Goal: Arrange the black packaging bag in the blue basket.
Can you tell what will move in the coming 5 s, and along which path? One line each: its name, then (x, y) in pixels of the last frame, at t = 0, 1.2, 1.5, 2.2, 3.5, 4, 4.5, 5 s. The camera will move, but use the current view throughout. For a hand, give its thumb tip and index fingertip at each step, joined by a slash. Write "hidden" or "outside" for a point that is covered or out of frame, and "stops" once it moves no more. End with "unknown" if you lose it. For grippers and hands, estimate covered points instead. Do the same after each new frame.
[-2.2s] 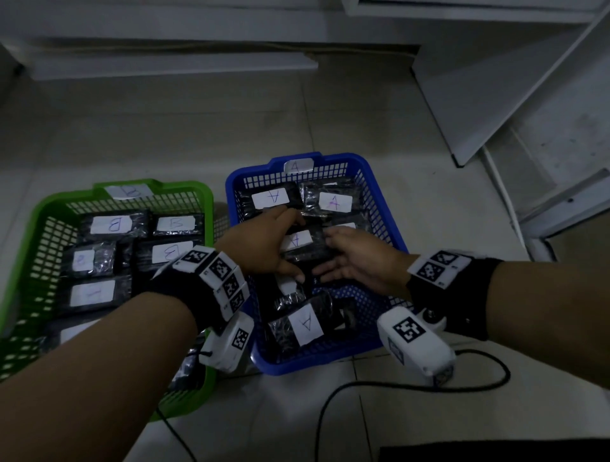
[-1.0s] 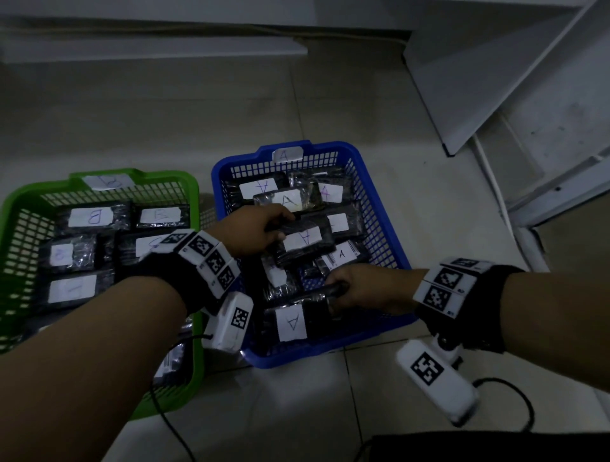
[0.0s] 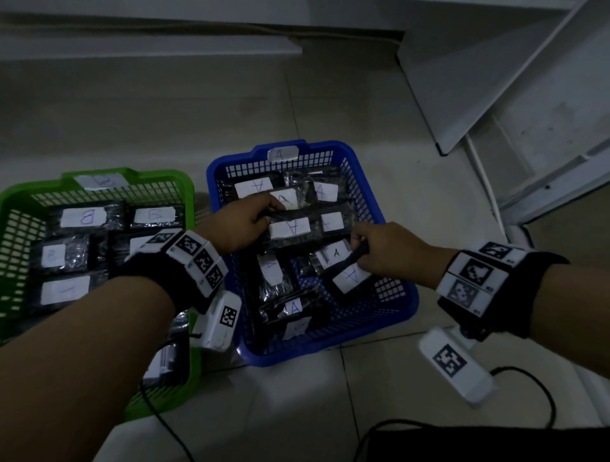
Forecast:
black bag with white A label: (291, 230) (309, 236) (333, 258) (341, 272) hidden (351, 273) stops
black bag with white A label: (350, 276) (337, 300) (342, 300) (342, 300) hidden hidden hidden hidden
shiny black bag with A label: (286, 199) (286, 199) (286, 199) (286, 199) (288, 201) (287, 215) (295, 226) (300, 234)
black bag with small A label: (289, 307) (289, 307) (289, 307) (289, 307) (289, 307) (300, 313) (329, 281) (315, 306)
left hand: (267, 218)/(282, 207) (285, 226)/(299, 214) (313, 251)/(314, 244) (313, 269)/(300, 275) (267, 227)/(268, 186) (267, 241)/(268, 204) (281, 260)/(273, 227) (280, 268)/(277, 233)
right hand: (362, 261)/(357, 251) (362, 289)/(351, 280) (347, 254)/(346, 237) (365, 282)/(350, 250) (313, 279)/(312, 265) (303, 315)/(298, 293) (334, 279)/(325, 268) (329, 295)/(313, 286)

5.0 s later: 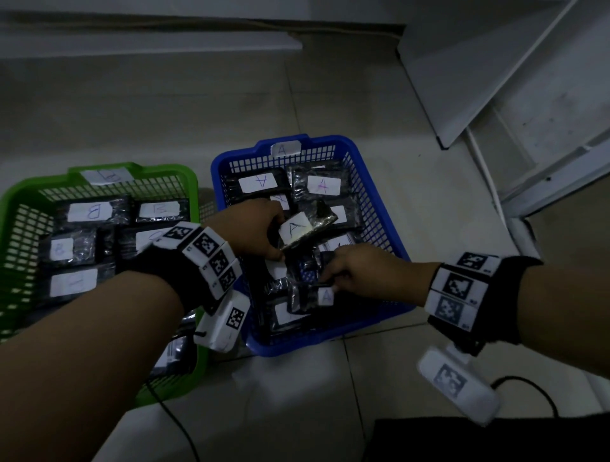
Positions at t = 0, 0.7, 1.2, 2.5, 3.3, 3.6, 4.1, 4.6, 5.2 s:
shiny black bag with A label: (303, 227) (296, 240) (274, 252) (268, 262) (268, 262) (264, 253) (266, 259) (264, 264) (264, 264)
black bag with small A label: (319, 296) (296, 308) stops
black bag with white A label: (257, 183) (257, 183) (257, 183) (271, 192) (275, 195) stops
black bag with white A label: (279, 202) (279, 202) (279, 202) (294, 208) (292, 255) (292, 250) (292, 250) (309, 246) (293, 256)
left hand: (284, 260)/(281, 226) (254, 221)/(268, 198) (245, 215)/(255, 212) (256, 227)/(263, 215) (252, 234)/(267, 227) (246, 233)/(273, 232) (240, 227)/(267, 232) (246, 231)/(269, 227) (256, 232)/(271, 231)
right hand: (333, 287)/(317, 278) (310, 250)/(313, 242) (274, 256)/(283, 262) (302, 201)/(302, 194) (305, 245)/(299, 242) (251, 306)/(247, 279) (258, 309)/(246, 250) (319, 244)/(318, 225) (300, 271)/(292, 234)

